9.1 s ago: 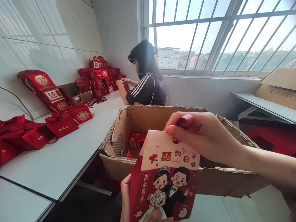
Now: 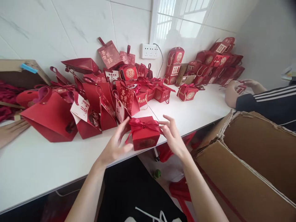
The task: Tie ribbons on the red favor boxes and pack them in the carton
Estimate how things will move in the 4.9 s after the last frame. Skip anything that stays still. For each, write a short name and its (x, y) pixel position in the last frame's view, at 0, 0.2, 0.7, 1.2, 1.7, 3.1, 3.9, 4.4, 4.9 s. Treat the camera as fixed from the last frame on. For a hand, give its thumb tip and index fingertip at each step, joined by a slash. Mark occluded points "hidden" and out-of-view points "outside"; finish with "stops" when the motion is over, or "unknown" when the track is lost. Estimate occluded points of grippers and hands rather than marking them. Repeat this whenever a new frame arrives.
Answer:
red square box with ribbon bow: (145, 133) (145, 134) (149, 134) (200, 143) outside (244, 161) hidden hidden hidden
red ribbon box with gold rope handle: (187, 93) (187, 93) (187, 93) (187, 93) (187, 93) (187, 93) (185, 91) (178, 112) (209, 120)
left hand: (132, 140)/(129, 119) (125, 119)/(125, 125) (126, 125)/(128, 130) (169, 127)/(169, 129) (226, 151)/(241, 145) (256, 174)/(254, 179) unknown
right hand: (160, 125)/(159, 120) (156, 116)/(161, 129) (154, 139)/(152, 118) (207, 132)/(185, 136) outside (242, 166)/(250, 161) (185, 89)/(190, 85) (205, 106)/(189, 113) (226, 144)/(258, 117)

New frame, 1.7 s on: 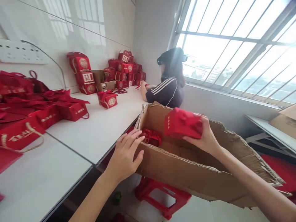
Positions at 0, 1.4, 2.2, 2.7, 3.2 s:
red square box with ribbon bow: (183, 125) (163, 139) hidden hidden hidden
red ribbon box with gold rope handle: (108, 99) (108, 99) (105, 102) (87, 135) (114, 132)
left hand: (138, 151)/(143, 140) (161, 151)/(162, 155) unknown
right hand: (185, 137)/(188, 119) (163, 143)/(165, 137) (102, 101)/(106, 95) (101, 121)/(92, 134) (121, 156)/(130, 120)

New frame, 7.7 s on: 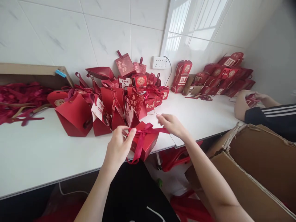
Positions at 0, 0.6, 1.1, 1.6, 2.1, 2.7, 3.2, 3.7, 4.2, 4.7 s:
red ribbon box with red cord handle: (144, 141) (140, 144) (141, 145) (143, 143) (223, 142) outside outside outside hidden hidden
left hand: (133, 128)/(129, 131) (135, 124)/(130, 132) (130, 138)/(125, 138) (130, 141)/(129, 138) (176, 161)/(181, 164) (253, 177)/(250, 173) (249, 179)/(248, 178) (245, 181)/(250, 179) (196, 161)/(207, 157) (118, 138)/(121, 138)
right hand: (157, 116)/(161, 126) (151, 125)/(158, 141) (150, 131)/(157, 143) (149, 159)/(151, 127) (239, 166)/(264, 144) outside unknown

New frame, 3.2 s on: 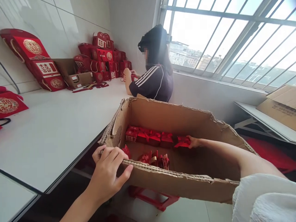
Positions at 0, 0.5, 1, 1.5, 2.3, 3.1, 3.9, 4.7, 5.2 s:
red ribbon box with red cord handle: (176, 130) (173, 140) hidden hidden hidden hidden hidden hidden hidden
left hand: (127, 163)/(127, 163) (128, 167)/(129, 162) outside/(51, 211) unknown

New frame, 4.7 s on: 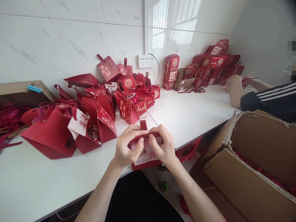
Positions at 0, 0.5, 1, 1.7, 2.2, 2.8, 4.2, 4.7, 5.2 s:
red favor box with pink wedding picture: (146, 151) (145, 152) (145, 151) (147, 150) (147, 150) (146, 153) (223, 197) (224, 164) outside
left hand: (142, 136)/(150, 133) (142, 137)/(150, 133) (142, 135)/(148, 133) (143, 135)/(148, 128) (144, 136)/(149, 130) (144, 139)/(135, 122) unknown
right hand: (151, 134)/(149, 136) (151, 134)/(148, 136) (151, 134)/(148, 136) (150, 135)/(148, 136) (151, 136)/(151, 139) (153, 137)/(155, 126) (242, 152)/(236, 155) (257, 164)/(225, 147) outside

